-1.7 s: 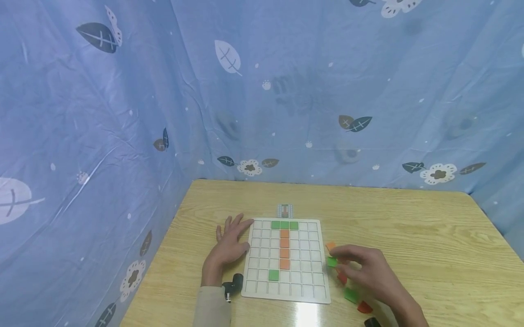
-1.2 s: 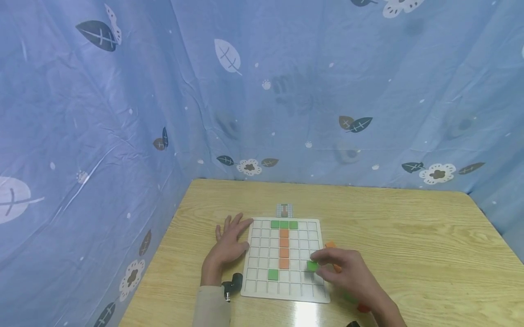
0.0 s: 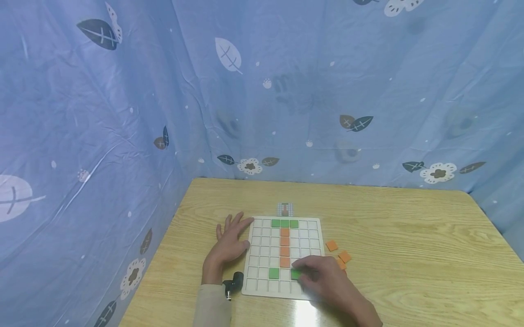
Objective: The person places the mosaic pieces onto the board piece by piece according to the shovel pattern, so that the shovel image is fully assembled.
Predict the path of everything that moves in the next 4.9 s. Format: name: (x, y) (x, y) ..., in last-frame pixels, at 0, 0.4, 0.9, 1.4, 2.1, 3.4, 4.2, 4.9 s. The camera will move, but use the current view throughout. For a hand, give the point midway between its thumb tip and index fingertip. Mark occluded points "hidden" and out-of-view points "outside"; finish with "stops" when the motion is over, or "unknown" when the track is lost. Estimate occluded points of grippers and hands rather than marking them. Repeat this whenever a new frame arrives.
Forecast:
green square mosaic tile: (351, 295) (351, 295) (351, 295) (351, 295) (351, 295) (351, 294) (351, 291) (345, 282)
right hand: (299, 276) (299, 276) (299, 276) (313, 273) (350, 279) (354, 289) (352, 294) (348, 285)

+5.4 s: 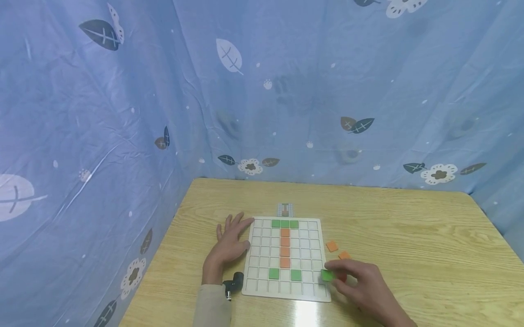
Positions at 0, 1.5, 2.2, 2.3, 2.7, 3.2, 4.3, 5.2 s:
green square mosaic tile: (327, 275) (287, 286) stops
right hand: (331, 279) (287, 290) (286, 290) (286, 290) (286, 290) (285, 290) (311, 271) (352, 253)

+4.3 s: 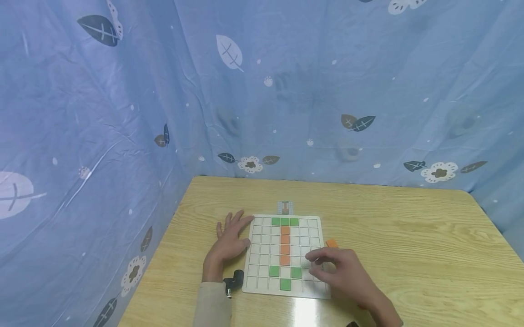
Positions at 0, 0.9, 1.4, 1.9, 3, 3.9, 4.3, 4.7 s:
orange square mosaic tile: (345, 255) (345, 255) (346, 256) (346, 256) (347, 253) (321, 248) (310, 248) (300, 255)
right hand: (311, 268) (353, 251) (347, 255) (349, 256) (351, 254) (324, 250) (314, 251) (302, 258)

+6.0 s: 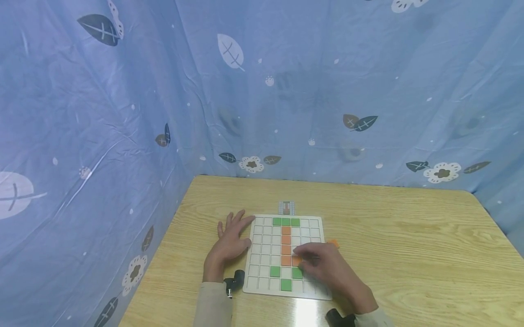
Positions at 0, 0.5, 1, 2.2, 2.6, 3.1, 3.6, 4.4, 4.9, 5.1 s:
orange square mosaic tile: (333, 243) (333, 243) (333, 243) (333, 244) (333, 245) (333, 242) (323, 239) (292, 249) (280, 256) (278, 258)
right hand: (299, 261) (309, 253) (332, 237) (336, 244) (337, 245) (336, 243) (328, 241) (298, 251) (281, 259) (279, 260)

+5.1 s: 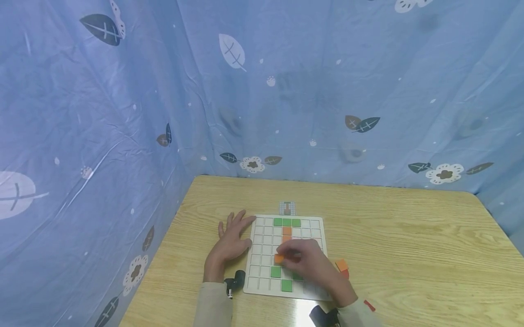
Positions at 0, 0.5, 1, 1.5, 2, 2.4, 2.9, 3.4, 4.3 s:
right hand: (280, 260) (277, 261) (276, 260) (288, 259) (320, 260) (340, 260) (346, 263) (345, 266) (345, 268)

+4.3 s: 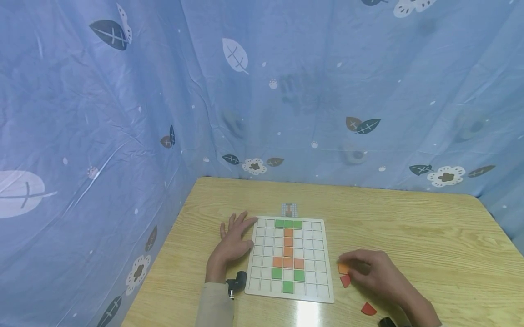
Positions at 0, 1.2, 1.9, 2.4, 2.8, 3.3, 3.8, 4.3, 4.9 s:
orange square mosaic tile: (344, 268) (332, 258) (305, 258) (294, 267) (290, 273) stops
right hand: (347, 270) (335, 260) (310, 261) (296, 270) (292, 276) (289, 278) (289, 277) (289, 277) (320, 271)

